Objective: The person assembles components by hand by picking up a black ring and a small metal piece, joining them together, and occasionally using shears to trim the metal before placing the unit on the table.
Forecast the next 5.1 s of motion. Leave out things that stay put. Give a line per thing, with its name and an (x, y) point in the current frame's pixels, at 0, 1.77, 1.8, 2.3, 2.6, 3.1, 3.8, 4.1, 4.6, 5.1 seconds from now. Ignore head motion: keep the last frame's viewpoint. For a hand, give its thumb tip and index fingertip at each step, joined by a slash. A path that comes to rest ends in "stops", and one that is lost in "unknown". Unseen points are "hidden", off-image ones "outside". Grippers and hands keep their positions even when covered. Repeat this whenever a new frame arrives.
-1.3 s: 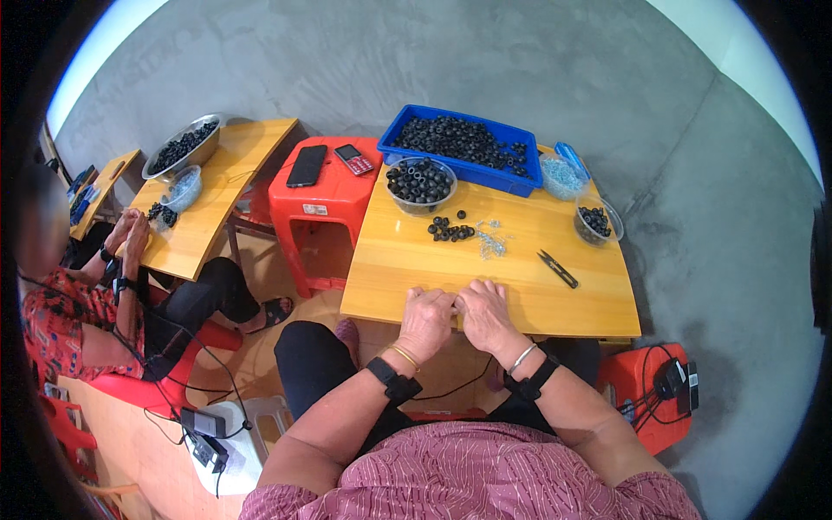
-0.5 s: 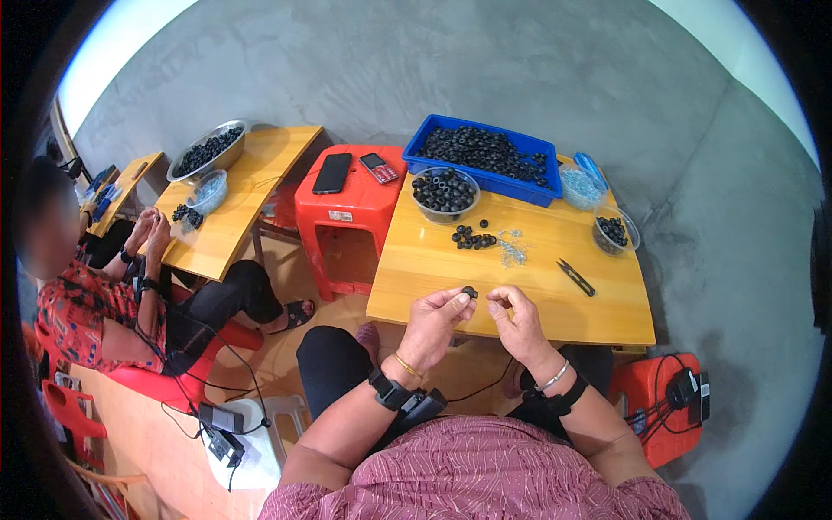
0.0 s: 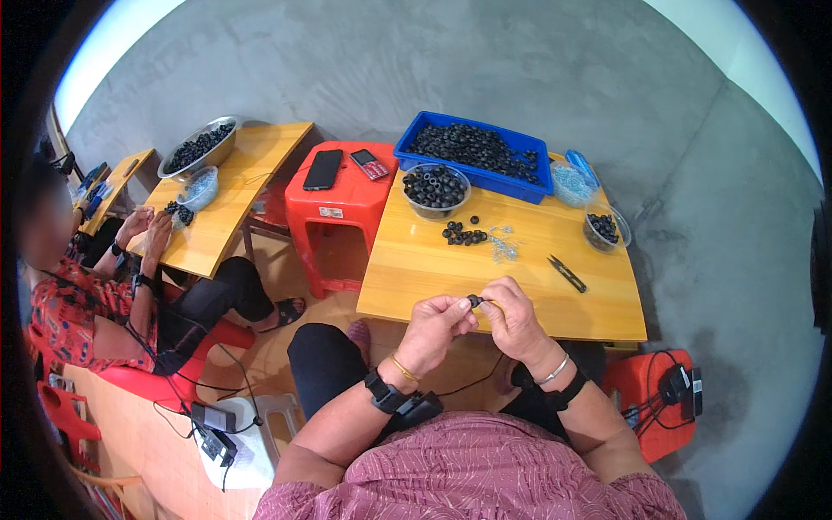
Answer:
black plastic ring cap: (472, 300) (479, 275) (479, 278) (479, 298) (476, 301) (478, 301) (482, 314) (472, 315) (464, 310) (470, 306)
left hand: (464, 302)/(472, 309) (455, 296)/(466, 292) (456, 295)/(467, 291) (469, 298)/(486, 293) (463, 298)/(482, 303) (471, 307)/(482, 292) (474, 316)/(481, 302) (467, 314)/(476, 310) (463, 311)/(465, 309) (465, 308)/(473, 301)
right hand: (487, 304)/(487, 298) (485, 278)/(478, 269) (484, 283)/(476, 273) (484, 306)/(478, 287) (495, 304)/(492, 283) (495, 308)/(496, 296) (489, 319)/(489, 308) (498, 308)/(494, 298) (509, 267)/(508, 262) (507, 285)/(510, 280)

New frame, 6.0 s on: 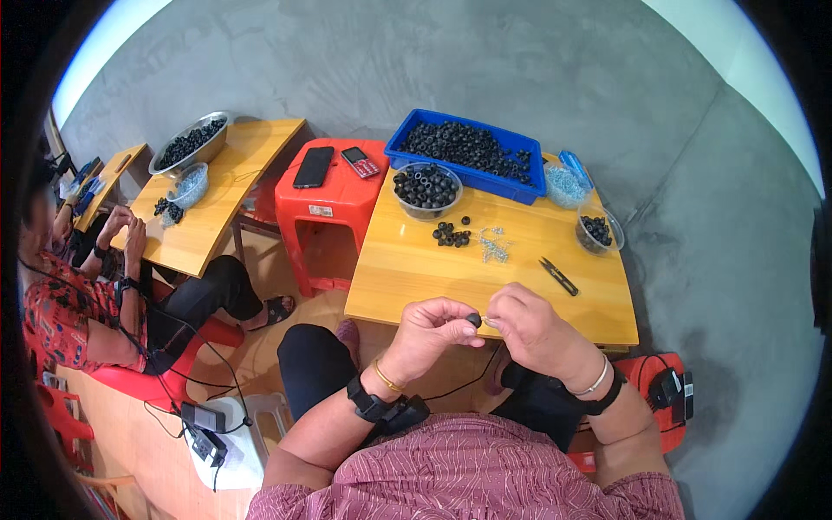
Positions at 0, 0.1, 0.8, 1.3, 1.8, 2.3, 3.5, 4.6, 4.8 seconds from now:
black plastic ring cap: (473, 320) (474, 322) (467, 317) (447, 308) (435, 306) (434, 302) (459, 317) (461, 322) (462, 324)
small black ring insert: hidden hidden hidden hidden (469, 236) (479, 231) (472, 320) (470, 325) (470, 328)
left hand: (468, 326)/(471, 316) (471, 328)/(474, 318) (460, 320)/(469, 314) (441, 309)/(449, 303) (431, 308)/(440, 300) (428, 305)/(436, 295) (455, 323)/(462, 311) (458, 330)/(463, 318) (459, 329)/(465, 321)
right hand: (501, 321)/(498, 318) (498, 327)/(496, 323) (496, 318)/(497, 303) (494, 270)/(494, 264) (477, 235)/(472, 230) (482, 236)/(481, 233) (479, 324)/(484, 318) (474, 331)/(480, 329) (475, 334)/(480, 330)

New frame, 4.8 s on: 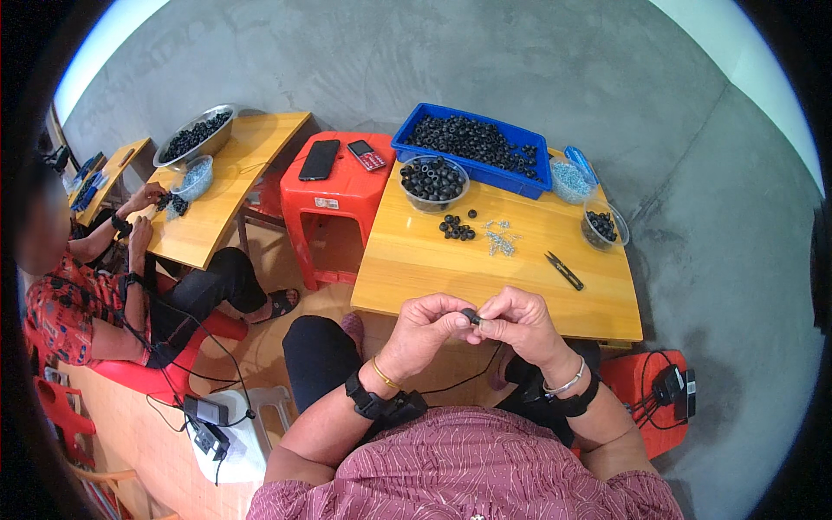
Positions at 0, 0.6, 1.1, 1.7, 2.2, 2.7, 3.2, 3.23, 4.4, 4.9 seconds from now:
left hand: (466, 321)/(472, 313) (460, 313)/(477, 313) (458, 305)/(475, 307) (454, 301)/(467, 308) (456, 304)/(466, 312) (457, 309)/(468, 315) (463, 310)/(472, 319) (463, 310)/(472, 319) (470, 315)/(477, 322) (457, 308)/(470, 319)
right hand: (482, 326)/(487, 322) (480, 327)/(487, 322) (487, 317)/(490, 309) (483, 316)/(486, 311) (481, 316)/(484, 315) (476, 326)/(482, 320) (476, 330)/(466, 309) (477, 329)/(465, 308) (469, 328)/(462, 308) (474, 329)/(469, 307)

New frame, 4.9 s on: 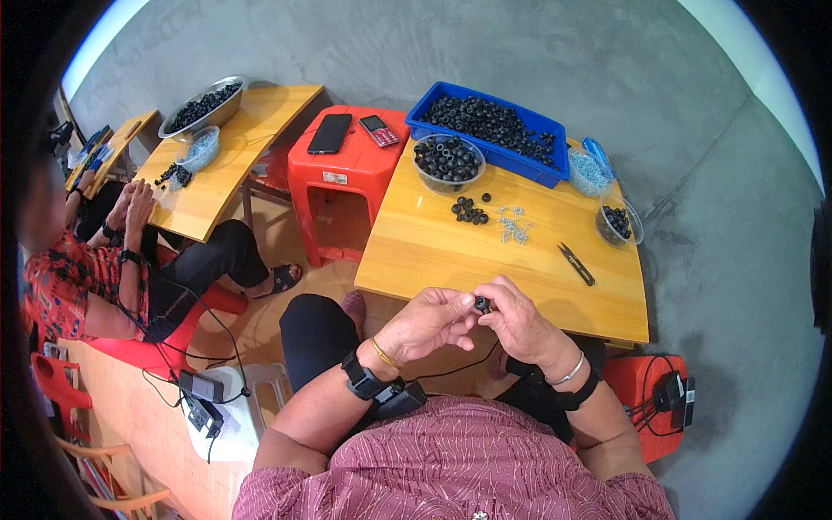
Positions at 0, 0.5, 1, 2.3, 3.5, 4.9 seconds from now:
black plastic ring cap: (481, 304) (482, 307) (472, 286) (472, 290) hidden hidden
left hand: (466, 295)/(479, 307) (472, 300)/(483, 306) (470, 286)/(472, 291) (468, 296)/(464, 291) (463, 304)/(462, 302) (461, 301)/(465, 296)
right hand: (483, 318)/(479, 295) (478, 318)/(476, 298) (477, 297)/(484, 288) (484, 298)/(481, 289) (475, 295)/(479, 294) (472, 296)/(477, 296)

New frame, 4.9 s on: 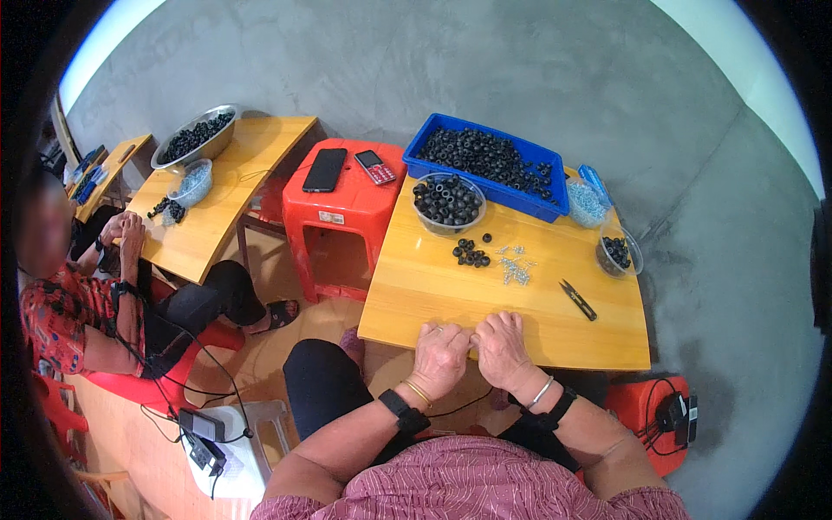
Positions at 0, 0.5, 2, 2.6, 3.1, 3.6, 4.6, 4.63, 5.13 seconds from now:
black plastic ring cap: hidden hidden (491, 333) (541, 320) hidden hidden hidden hidden hidden
black plastic ring cap: (486, 237) (486, 237) (486, 237) (486, 237) (486, 237) (488, 240) (480, 300) (479, 302) (483, 308)
left hand: (466, 345)/(470, 340) (461, 345)/(467, 341) (480, 335)/(485, 339) (497, 338)/(503, 340) (491, 321)/(496, 315) (483, 320)/(492, 315) (477, 307)/(485, 299) (476, 308)/(484, 299) (479, 313)/(487, 306)
right hand: (476, 339)/(481, 339) (474, 340)/(478, 340) (502, 338)/(501, 328) (543, 326)/(544, 313) (552, 257)/(552, 252) (496, 244)/(493, 238) (522, 296)/(521, 283) (532, 291)/(532, 280) (549, 266)/(550, 264)

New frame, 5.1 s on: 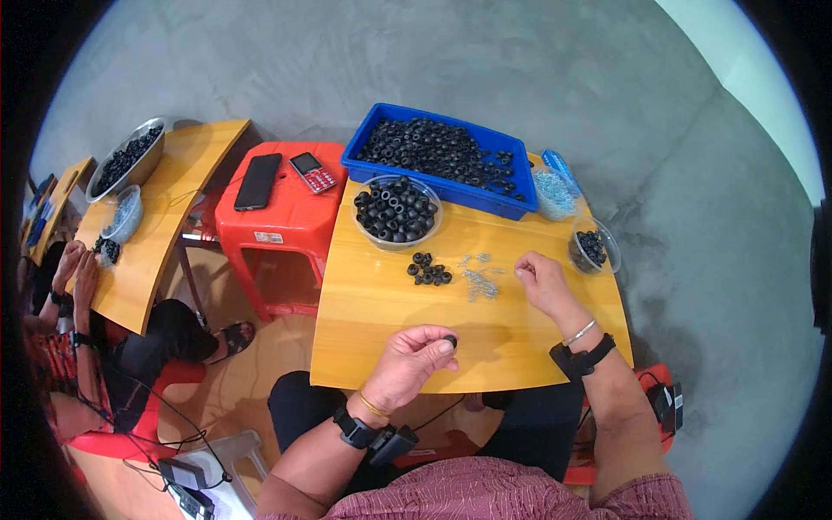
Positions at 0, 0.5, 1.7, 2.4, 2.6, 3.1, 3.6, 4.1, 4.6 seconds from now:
right hand: (519, 272)/(520, 269) (469, 264)/(468, 260) (465, 327)/(463, 322) (461, 332)/(460, 330) (463, 330)/(458, 325) (462, 338)/(459, 332) (458, 264)/(455, 262) (447, 266)/(445, 261) (458, 269)/(459, 264)

